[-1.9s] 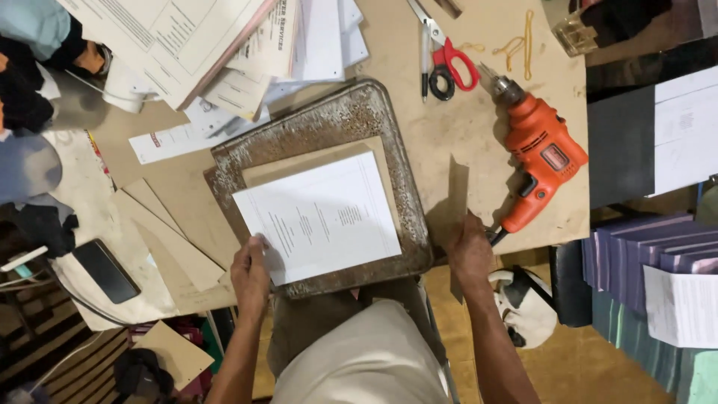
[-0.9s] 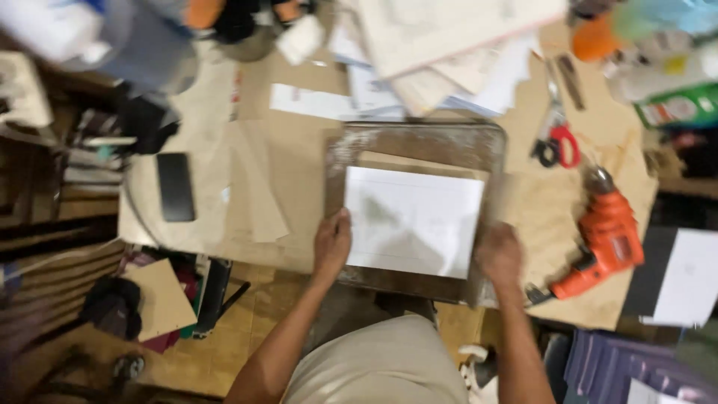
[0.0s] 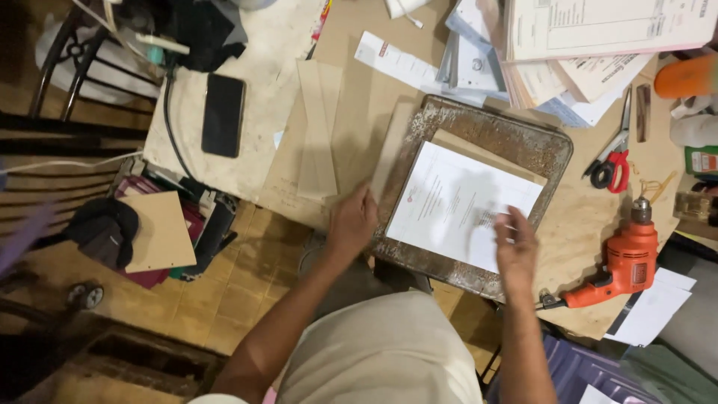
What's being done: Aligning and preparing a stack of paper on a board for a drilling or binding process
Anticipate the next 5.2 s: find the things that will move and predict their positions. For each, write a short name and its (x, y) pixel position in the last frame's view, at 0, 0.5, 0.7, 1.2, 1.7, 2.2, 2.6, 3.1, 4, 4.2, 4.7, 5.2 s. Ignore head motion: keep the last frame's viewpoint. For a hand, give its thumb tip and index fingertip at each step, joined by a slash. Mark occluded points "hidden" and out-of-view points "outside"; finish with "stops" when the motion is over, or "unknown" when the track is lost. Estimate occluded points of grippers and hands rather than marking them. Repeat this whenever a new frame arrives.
long tan cardboard strip: (387, 160) (410, 178) (410, 181) (410, 184) (411, 182) (409, 184) (410, 185) (410, 187) (397, 187) (409, 186) (412, 189) (412, 193)
left hand: (376, 203)/(375, 190) (405, 202)/(402, 184) (413, 200)/(407, 183) (412, 202)/(409, 187) (411, 202)/(408, 196) (410, 196)/(405, 186) (409, 199)/(406, 191) (411, 197)/(408, 192) (391, 200)/(391, 191) (405, 203)/(403, 194) (412, 204)/(408, 195) (410, 213)/(401, 206)
right hand: (497, 221)/(507, 208) (524, 230)/(525, 228) (520, 229)/(522, 228) (524, 236)/(512, 240) (524, 234)/(517, 237) (523, 236)/(510, 238) (524, 237)/(511, 239) (525, 237)/(510, 239) (526, 236)/(520, 233) (524, 238)/(521, 231) (525, 238)/(515, 236) (520, 249)/(513, 248)

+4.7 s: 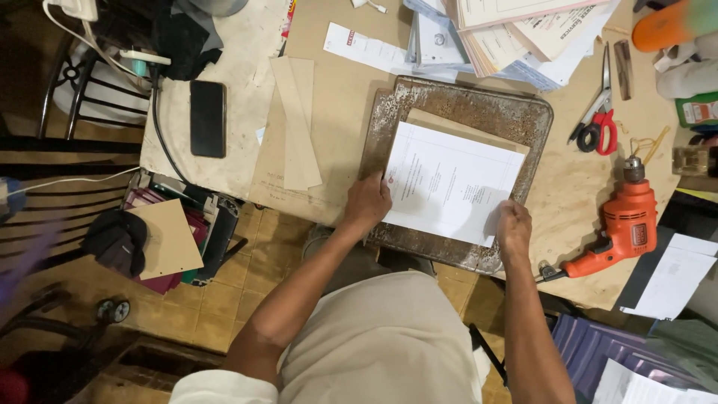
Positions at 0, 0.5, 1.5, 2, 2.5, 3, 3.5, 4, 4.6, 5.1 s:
long tan cardboard strip: (385, 168) (384, 171) (384, 176) (384, 172) (379, 169) (344, 166) (429, 200) (374, 153) (386, 164) (385, 165)
left hand: (385, 182)/(384, 176) (382, 190)/(377, 186) (383, 196)/(376, 193) (380, 196)/(378, 208) (371, 196)/(370, 207) (334, 199)/(337, 195) (403, 224)/(408, 215) (364, 181)/(365, 171) (384, 180)/(381, 184) (384, 179)/(381, 185)
right hand: (505, 205)/(497, 206) (505, 219)/(500, 219) (501, 223)/(492, 226) (499, 219)/(490, 224) (498, 221)/(490, 225) (435, 219)/(441, 205) (425, 218)/(420, 217) (510, 211)/(517, 208) (499, 212)/(491, 220) (501, 213)/(493, 217)

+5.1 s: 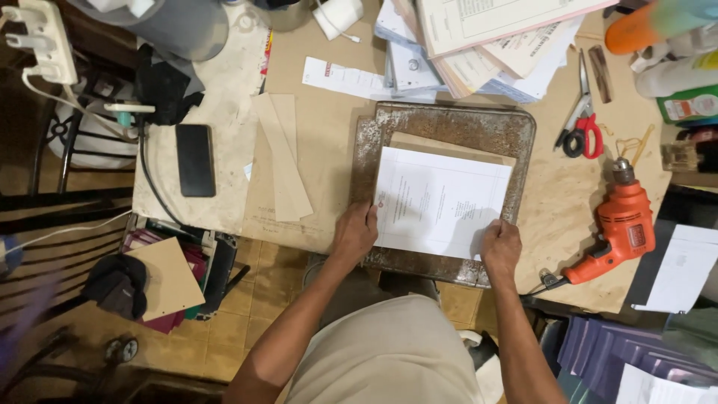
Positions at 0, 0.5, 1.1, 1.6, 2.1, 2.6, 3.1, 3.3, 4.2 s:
long tan cardboard strip: (374, 191) (348, 175) (544, 249) (508, 226) (503, 215) (495, 217) (496, 218) (494, 218) (502, 218)
left hand: (373, 205)/(373, 211) (348, 206)/(347, 204) (416, 210)/(381, 184) (421, 213)/(380, 191) (409, 209)/(379, 193) (401, 205)/(376, 194) (399, 225)/(375, 216) (395, 226)/(377, 218) (394, 226)/(371, 213)
right hand: (496, 227)/(488, 231) (504, 230)/(509, 222) (550, 261)/(550, 254) (517, 248)/(523, 232) (514, 222)/(504, 214) (500, 225)/(491, 228) (494, 243)/(486, 241) (492, 244)/(485, 240) (503, 245)/(499, 238)

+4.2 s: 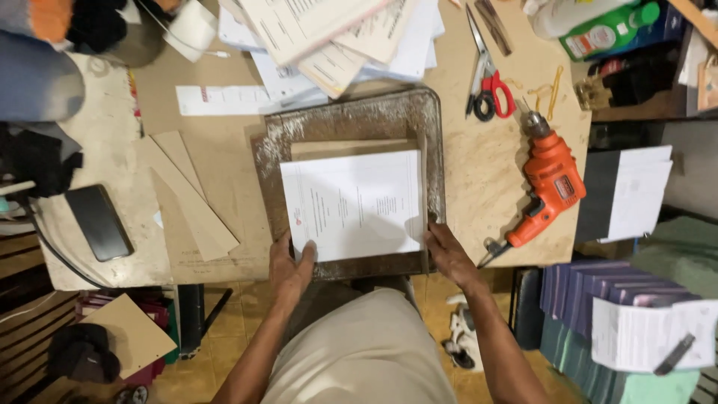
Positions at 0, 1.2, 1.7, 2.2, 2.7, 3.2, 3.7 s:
long tan cardboard strip: (425, 202) (471, 179) stops
left hand: (308, 241)/(289, 230) (286, 170)/(287, 154) (288, 170)/(286, 155) (281, 165)/(280, 154) (282, 168)/(287, 158) (257, 180)/(259, 164) (290, 266)/(285, 250)
right hand: (424, 233)/(427, 223) (488, 172)/(498, 164) (417, 157)/(418, 145) (416, 159)/(416, 148) (414, 158)/(411, 147) (423, 155)/(425, 144) (430, 227)/(433, 223)

